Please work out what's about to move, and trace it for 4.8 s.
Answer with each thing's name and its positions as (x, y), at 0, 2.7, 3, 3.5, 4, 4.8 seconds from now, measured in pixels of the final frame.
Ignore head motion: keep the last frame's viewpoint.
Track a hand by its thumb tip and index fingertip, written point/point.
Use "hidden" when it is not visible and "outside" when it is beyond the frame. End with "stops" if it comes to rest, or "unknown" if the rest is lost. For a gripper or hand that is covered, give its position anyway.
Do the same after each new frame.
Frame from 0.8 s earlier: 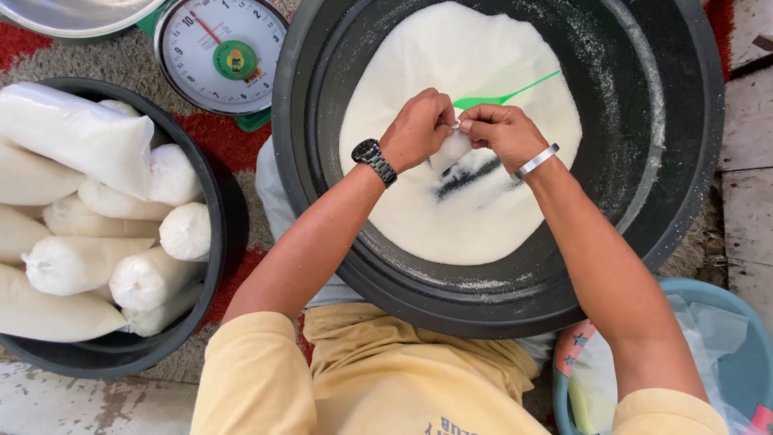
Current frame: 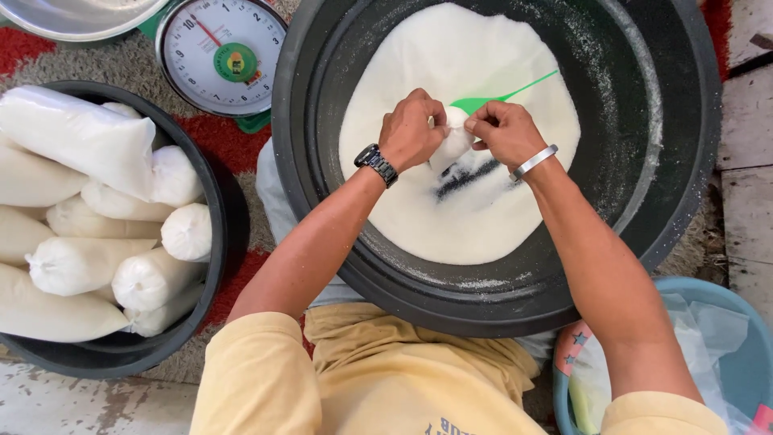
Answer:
filled plastic bag of sugar: (452, 143) (52, 190) (56, 163) (41, 172) (87, 187) (87, 187)
clear plastic bag: hidden hidden hidden hidden (675, 308) outside
left hand: (442, 132)/(438, 134) (30, 157)/outside (52, 128)/outside (63, 153)/outside (139, 245)/(128, 230) (265, 230)/(270, 223)
right hand: (469, 125)/(472, 127) (564, 154)/(555, 139) (522, 195)/(519, 184) (631, 172)/(621, 166) (645, 307)/(682, 302) outside

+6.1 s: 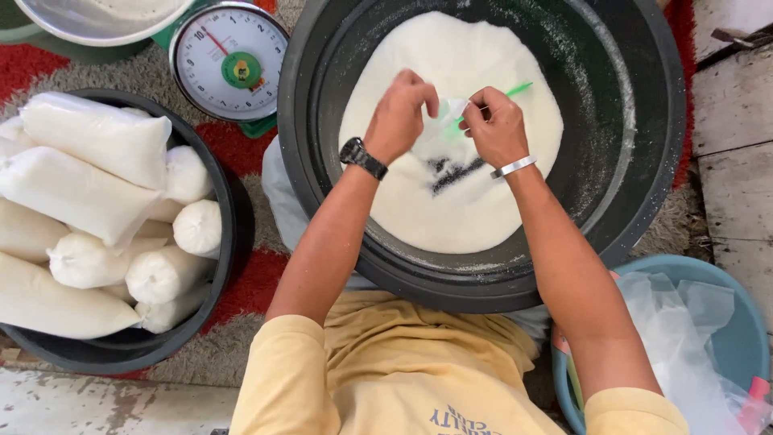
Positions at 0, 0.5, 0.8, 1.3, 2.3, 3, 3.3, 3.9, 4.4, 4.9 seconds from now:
clear plastic bag: (442, 128) (436, 78) (442, 79) outside outside outside outside outside stops
green plastic scoop: (460, 121) (460, 121) (460, 121) (468, 113) (487, 44) (447, 123) (490, 49) (442, 179) (507, 66) (443, 166)
left hand: (417, 105)/(431, 115) (405, 80)/(412, 76) (417, 87)/(427, 65) (390, 33)/outside (404, 23)/outside (400, 22)/outside (411, 24)/outside (408, 30)/outside (407, 32)/outside (396, 30)/outside
right hand: (469, 110)/(470, 115) (488, 82)/(486, 86) (453, 77)/(462, 79) (490, 116)/(486, 97) (494, 68)/(496, 67) (478, 144)/(466, 124) (506, 79)/(507, 60) (475, 182)/(455, 170) (525, 97)/(525, 72) (473, 174)/(458, 160)

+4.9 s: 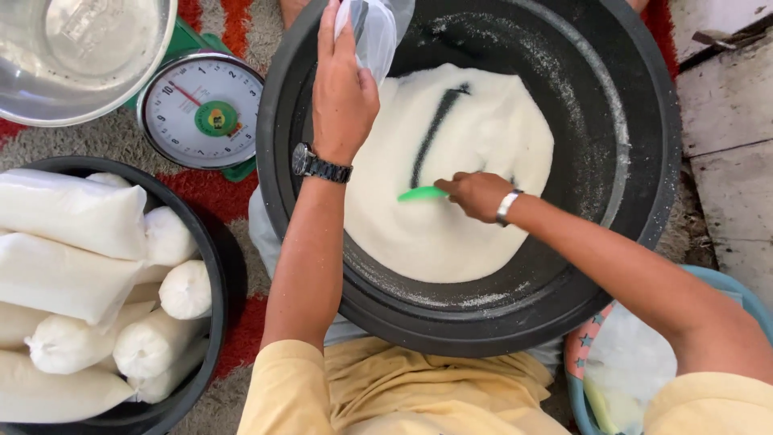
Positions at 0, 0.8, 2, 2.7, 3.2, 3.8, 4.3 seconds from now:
clear plastic bag: (378, 34) (377, 34) (386, 37) (405, 62) (407, 66) stops
green plastic scoop: (424, 193) (400, 182) (399, 219) (412, 166) (484, 104) (512, 221) (510, 100)
left hand: (354, 73)/(348, 12) (357, 69)/(351, 15) (364, 73)/(364, 17) (376, 98)/(390, 45) (379, 102)/(395, 47) stops
right hand: (455, 199)/(439, 185) (436, 187)/(410, 173) (432, 212)/(411, 202) (441, 175)/(426, 167) (518, 104)/(509, 90) (544, 223)/(548, 225) (528, 130)/(529, 118)

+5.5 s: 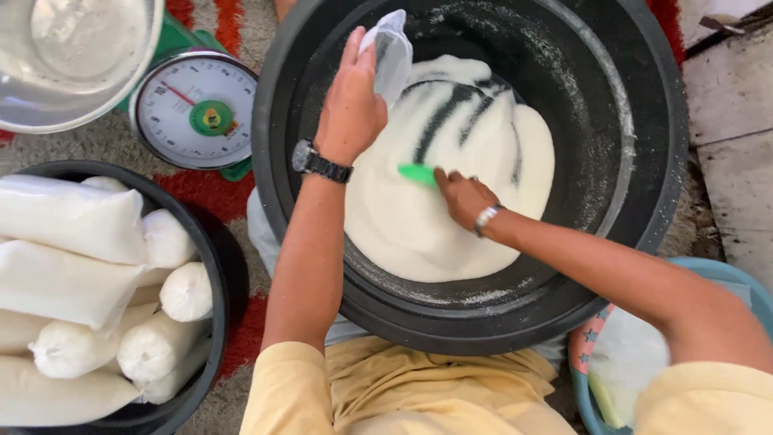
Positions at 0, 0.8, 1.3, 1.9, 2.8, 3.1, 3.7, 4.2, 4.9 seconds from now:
clear plastic bag: (389, 59) (384, 48) (376, 53) (378, 53) (386, 56) (395, 61) (402, 74) (404, 80) (410, 99)
green plastic scoop: (420, 174) (395, 166) (477, 80) (389, 209) (452, 189) (438, 139) (502, 116) (533, 131) (428, 78)
left hand: (363, 97)/(375, 43) (359, 89)/(365, 33) (352, 92)/(355, 37) (355, 91)/(358, 34) (363, 93)/(369, 42) (368, 99)/(379, 46) (373, 113)/(391, 55) (377, 116)/(393, 63) (389, 126)/(400, 97)
right hand: (456, 193)/(439, 171) (434, 186)/(414, 158) (492, 116)/(495, 92) (428, 210)/(401, 192) (489, 188)/(469, 171) (471, 147)/(456, 130) (533, 123)/(527, 113) (558, 138)/(563, 145) (431, 112)/(440, 115)

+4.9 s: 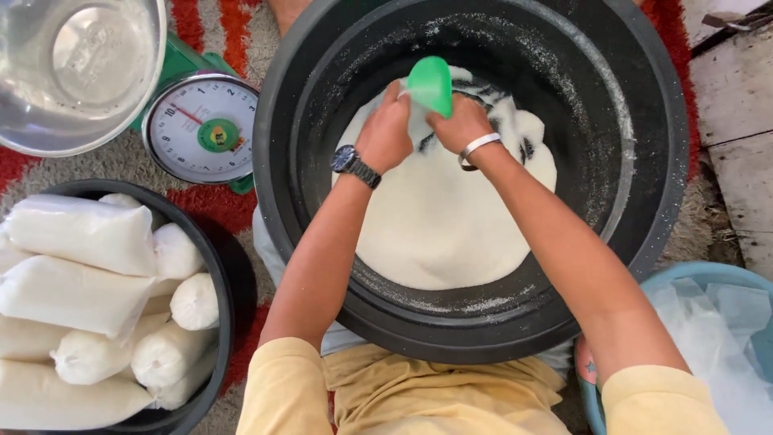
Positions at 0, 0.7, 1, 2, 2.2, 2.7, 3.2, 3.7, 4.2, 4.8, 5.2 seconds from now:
clear plastic bag: (414, 106) (415, 109) (408, 97) (412, 101) (414, 103) (414, 106) (415, 106) (413, 105) (399, 109) (399, 118) (399, 117)
green plastic scoop: (431, 86) (425, 72) (454, 165) (443, 143) (445, 144) (471, 139) (435, 172) (466, 100) (432, 103) (422, 104) (421, 106)
right hand: (434, 119)/(444, 121) (434, 109)/(441, 109) (487, 165)/(484, 149) (458, 118)/(465, 126) (462, 128)/(468, 125) (497, 120)/(497, 115) (452, 147)/(455, 150) (509, 73)/(506, 61) (472, 77)/(472, 73) (459, 78)/(467, 80) (455, 81)/(464, 81)

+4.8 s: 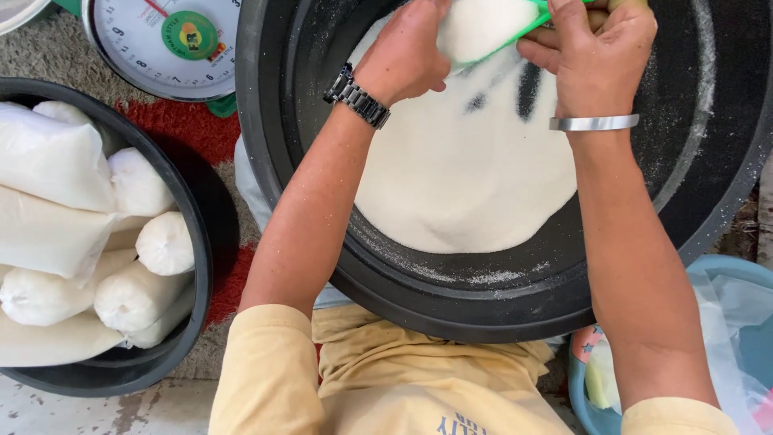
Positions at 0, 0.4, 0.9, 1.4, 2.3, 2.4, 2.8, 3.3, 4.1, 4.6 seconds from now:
right hand: outside outside outside/(556, 2) (543, 2)/(555, 4) outside (538, 4)/(553, 3) (538, 0)/(552, 0) (533, 2)/(548, 0) (525, 8)/(548, 6) (517, 15)/(531, 5)

